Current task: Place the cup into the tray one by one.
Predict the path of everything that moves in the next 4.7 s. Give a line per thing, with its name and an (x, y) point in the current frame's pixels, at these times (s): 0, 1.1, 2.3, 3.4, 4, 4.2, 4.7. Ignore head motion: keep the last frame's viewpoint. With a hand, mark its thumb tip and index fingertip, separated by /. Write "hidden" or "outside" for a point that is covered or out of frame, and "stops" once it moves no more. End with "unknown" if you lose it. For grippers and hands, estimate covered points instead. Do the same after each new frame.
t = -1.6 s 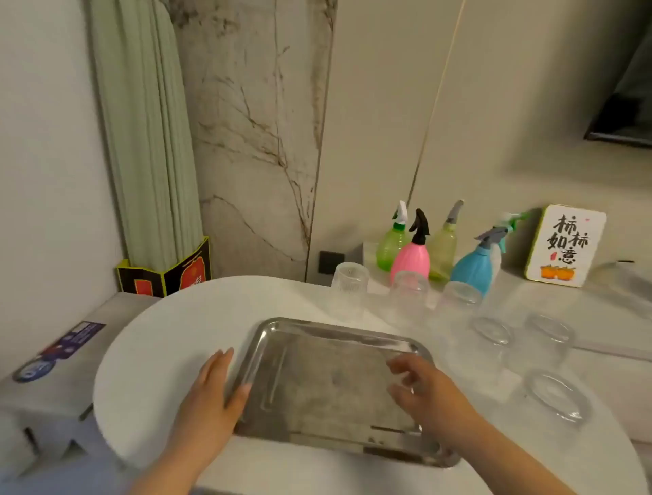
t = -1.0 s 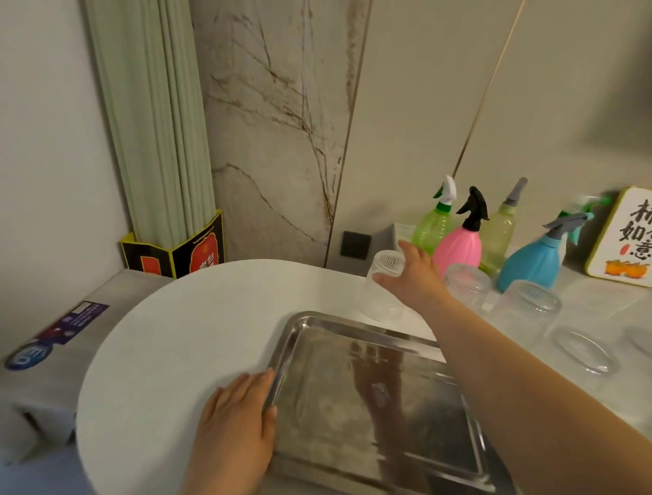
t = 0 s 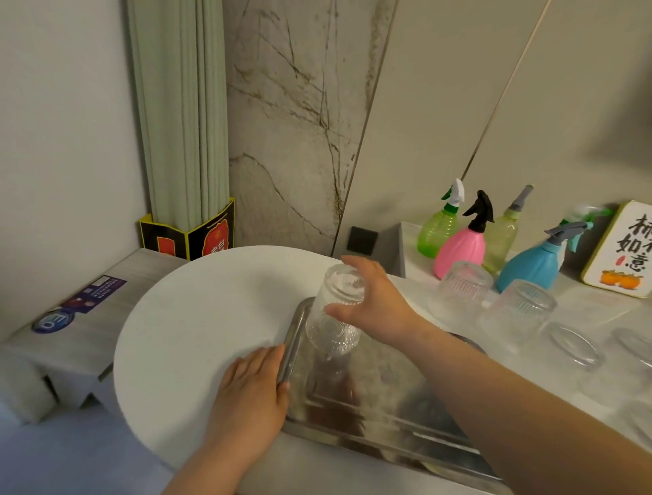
clear ribbed glass cup: (458, 294) (458, 292) (404, 321) (405, 336) stops
clear ribbed glass cup: (558, 362) (558, 362) (558, 362) (558, 362) (552, 364) (551, 364) (488, 343)
left hand: (287, 365)/(282, 323) (326, 381)/(313, 331) (322, 378)/(298, 328) (403, 480)/(391, 434) (404, 457)/(389, 451) (404, 457)/(389, 451) (411, 465)/(400, 466)
right hand: (322, 305)/(338, 252) (455, 286)/(483, 257) (394, 323)/(408, 266) (465, 303)/(486, 267) (531, 346)/(564, 321) (535, 344)/(568, 321) (476, 330)/(499, 284)

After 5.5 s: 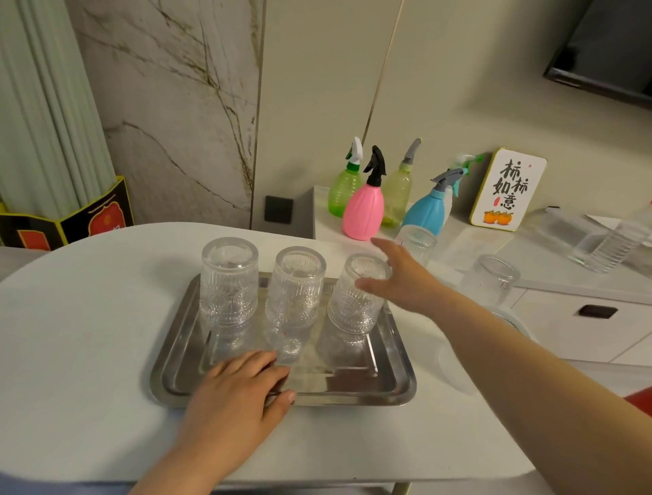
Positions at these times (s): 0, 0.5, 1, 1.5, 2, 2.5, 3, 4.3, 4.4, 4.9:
clear ribbed glass cup: (479, 352) (479, 352) (459, 334) (269, 316) (222, 343) (225, 336) stops
clear ribbed glass cup: (411, 252) (411, 252) (411, 252) (411, 252) (411, 252) (411, 252) (408, 254) (367, 289) (340, 307) (301, 339)
left hand: (296, 400)/(291, 401) (295, 363)/(291, 404) (192, 355)/(189, 321) (162, 370)/(164, 334) (190, 380)/(164, 327) (205, 374)/(164, 319) (235, 382)/(193, 300) (203, 422)/(174, 333) (208, 412)/(174, 332) (200, 412)/(172, 328)
right hand: (352, 280)/(368, 234) (456, 336)/(469, 282) (449, 340)/(456, 283) (256, 333)/(268, 241) (197, 350)/(196, 277) (310, 276)/(316, 227) (401, 239)/(427, 215) (355, 282)/(374, 213) (324, 306)/(342, 235) (281, 338)/(301, 270)

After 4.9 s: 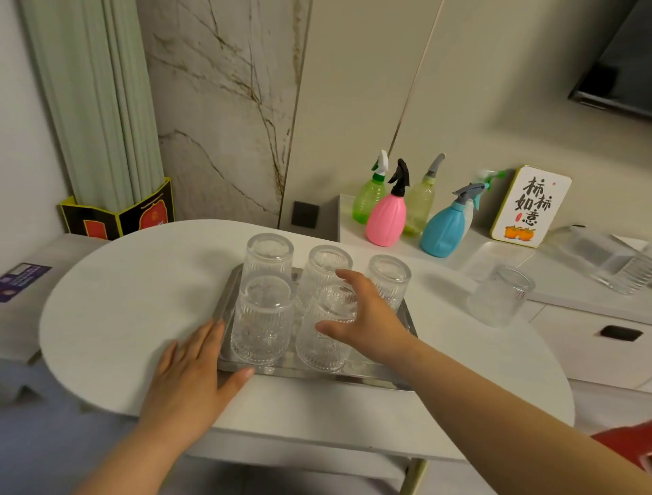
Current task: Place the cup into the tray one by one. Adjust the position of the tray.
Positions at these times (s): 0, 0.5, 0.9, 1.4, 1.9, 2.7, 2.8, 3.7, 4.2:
clear ribbed glass cup: (499, 295) (499, 295) (502, 292) (494, 296) (445, 304) (394, 336) (379, 329) stops
left hand: (246, 372)/(219, 307) (280, 329)/(241, 284) (302, 334)/(268, 306) (303, 328)/(269, 301) (300, 341)/(266, 298) (283, 339)/(240, 278) (250, 329)/(206, 284) (242, 368)/(212, 307) (243, 370)/(224, 304)
right hand: (312, 320)/(331, 265) (424, 278)/(444, 251) (499, 274)/(531, 255) (484, 279)/(514, 262) (433, 292)/(455, 247) (386, 317)/(411, 275) (401, 319)/(423, 289) (368, 335)/(384, 302) (425, 271)/(410, 271)

